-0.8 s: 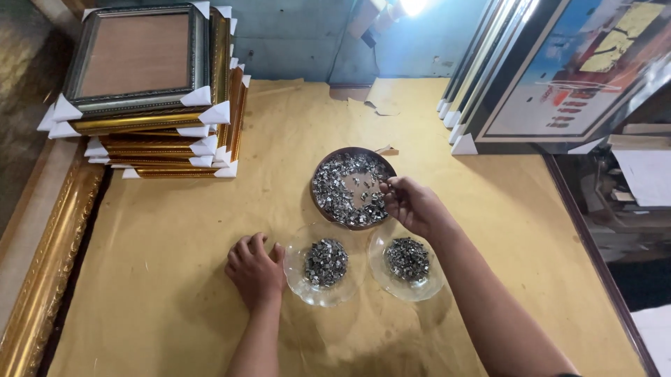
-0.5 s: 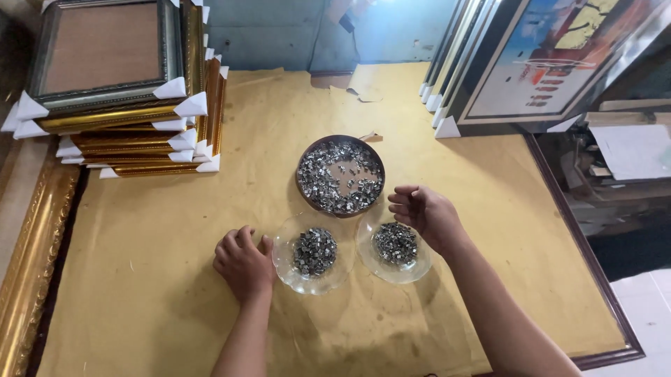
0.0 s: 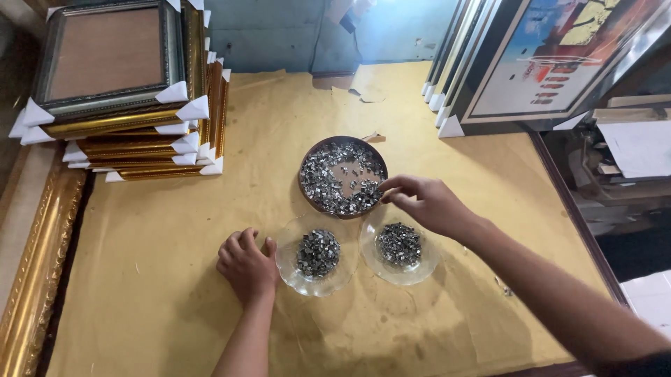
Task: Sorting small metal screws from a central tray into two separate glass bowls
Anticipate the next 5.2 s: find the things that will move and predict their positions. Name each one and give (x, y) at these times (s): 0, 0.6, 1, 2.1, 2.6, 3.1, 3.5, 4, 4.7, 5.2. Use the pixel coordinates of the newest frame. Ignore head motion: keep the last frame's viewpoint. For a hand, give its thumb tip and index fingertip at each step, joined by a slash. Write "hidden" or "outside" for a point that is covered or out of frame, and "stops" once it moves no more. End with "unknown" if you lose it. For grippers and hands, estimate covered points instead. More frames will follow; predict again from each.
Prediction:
small metal screw: hidden hidden hidden hidden hidden (344, 178) (375, 182) hidden hidden hidden
right hand: (395, 198)/(379, 189) (341, 179)/(337, 176) (354, 174)/(351, 174) (341, 162)/(344, 165) (343, 165)/(345, 168) (343, 176)/(347, 181) (387, 181)/(390, 174) (409, 188)/(399, 183) (343, 191)/(342, 190) (345, 174)/(353, 180)

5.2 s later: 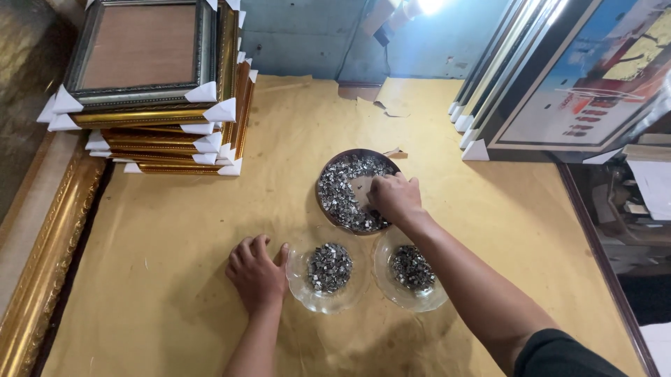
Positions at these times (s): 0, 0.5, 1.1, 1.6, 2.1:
right hand: (367, 191)/(374, 197) (371, 189)/(366, 194) (351, 215)/(349, 213) (360, 191)/(360, 197) (353, 196)/(354, 199)

